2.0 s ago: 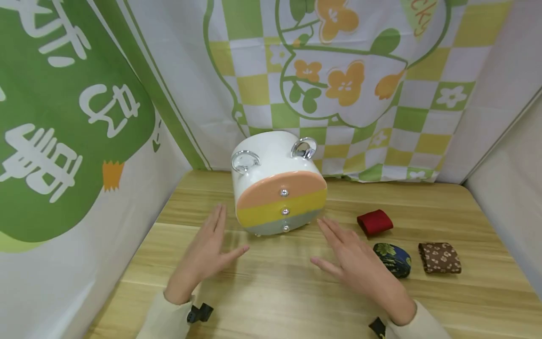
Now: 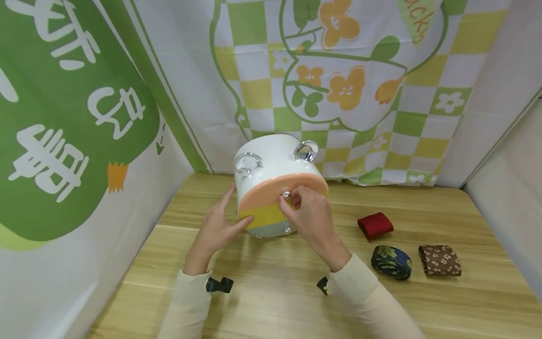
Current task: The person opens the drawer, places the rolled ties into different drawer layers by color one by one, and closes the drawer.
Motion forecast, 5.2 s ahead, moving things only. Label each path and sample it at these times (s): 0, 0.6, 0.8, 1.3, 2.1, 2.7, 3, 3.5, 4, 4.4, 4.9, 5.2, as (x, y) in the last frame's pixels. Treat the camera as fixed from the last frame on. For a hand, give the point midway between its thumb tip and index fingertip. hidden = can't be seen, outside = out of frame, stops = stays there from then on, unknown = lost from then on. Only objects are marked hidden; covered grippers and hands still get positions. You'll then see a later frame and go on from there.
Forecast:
peach-orange drawer: (280, 190) (282, 195) (283, 196) (286, 199) (289, 205) stops
right hand: (278, 200) (280, 206) (281, 209) (284, 216) (287, 225) (289, 228) (289, 230) (299, 233) (336, 230) (358, 231) (373, 218) (369, 216)

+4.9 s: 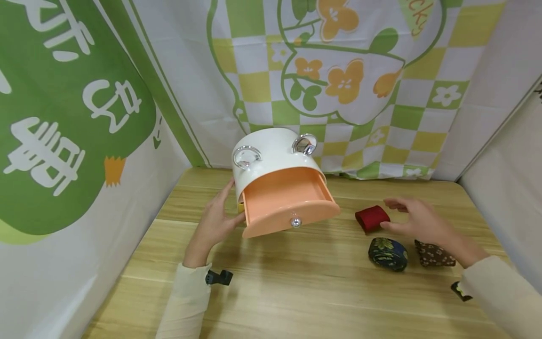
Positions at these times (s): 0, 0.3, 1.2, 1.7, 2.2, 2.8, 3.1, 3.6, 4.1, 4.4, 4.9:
rolled red tie: (372, 218) (372, 218) (371, 219) (372, 219) (375, 215) (375, 205) (372, 198) (363, 183) (341, 175) (320, 175) (294, 183)
right hand: (371, 211) (367, 210) (362, 215) (362, 217) (364, 214) (363, 205) (361, 201) (353, 187) (333, 179) (313, 179) (288, 187)

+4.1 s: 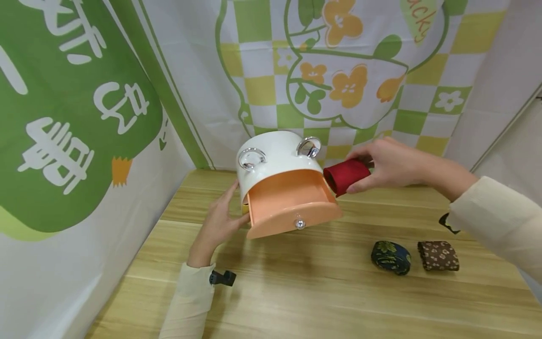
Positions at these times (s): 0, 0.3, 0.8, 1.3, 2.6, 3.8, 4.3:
rolled red tie: (346, 176) (326, 176) (300, 185) (290, 195) (295, 196) stops
right hand: (337, 181) (317, 181) (293, 189) (290, 193) (313, 214) (292, 232) (288, 228)

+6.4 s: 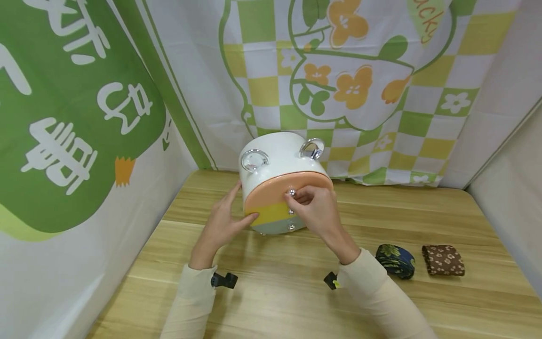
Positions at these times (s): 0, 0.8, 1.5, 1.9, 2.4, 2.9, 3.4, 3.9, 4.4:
yellow drawer: (278, 212) (278, 212) (287, 209) (287, 209) (287, 209) (288, 211) (290, 213) (291, 216) (293, 219)
right hand: (280, 197) (287, 209) (285, 219) (280, 217) (281, 216) (281, 219) (283, 224) (285, 232) (288, 240)

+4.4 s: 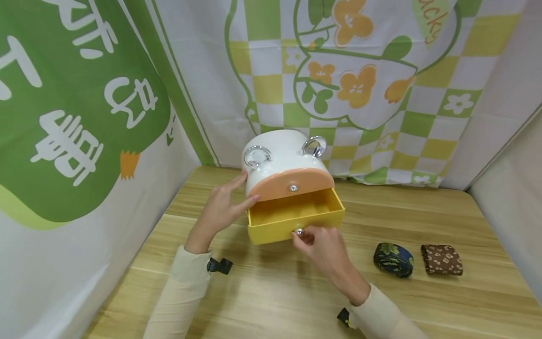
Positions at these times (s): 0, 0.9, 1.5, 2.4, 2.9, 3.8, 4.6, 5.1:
rolled brown patterned tie: (441, 260) (441, 260) (441, 260) (441, 260) (441, 260) (443, 256) (432, 228) (398, 207)
right hand: (289, 236) (291, 246) (319, 259) (406, 250) (424, 254) (427, 253) (418, 227) (385, 207)

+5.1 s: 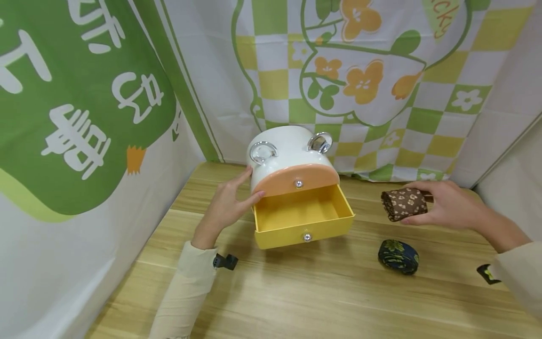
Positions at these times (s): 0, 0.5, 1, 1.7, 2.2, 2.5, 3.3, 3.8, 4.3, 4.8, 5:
yellow drawer: (302, 217) (302, 217) (302, 217) (302, 217) (302, 217) (302, 217) (302, 217) (302, 217) (302, 217) (302, 217) (312, 226)
rolled brown patterned tie: (405, 203) (364, 190) (328, 197) (309, 206) (305, 208) (303, 209) (308, 214) stops
right hand: (391, 204) (351, 193) (316, 201) (298, 211) (298, 217) (297, 217) (303, 209) (317, 211) (312, 235) (302, 244) (299, 243)

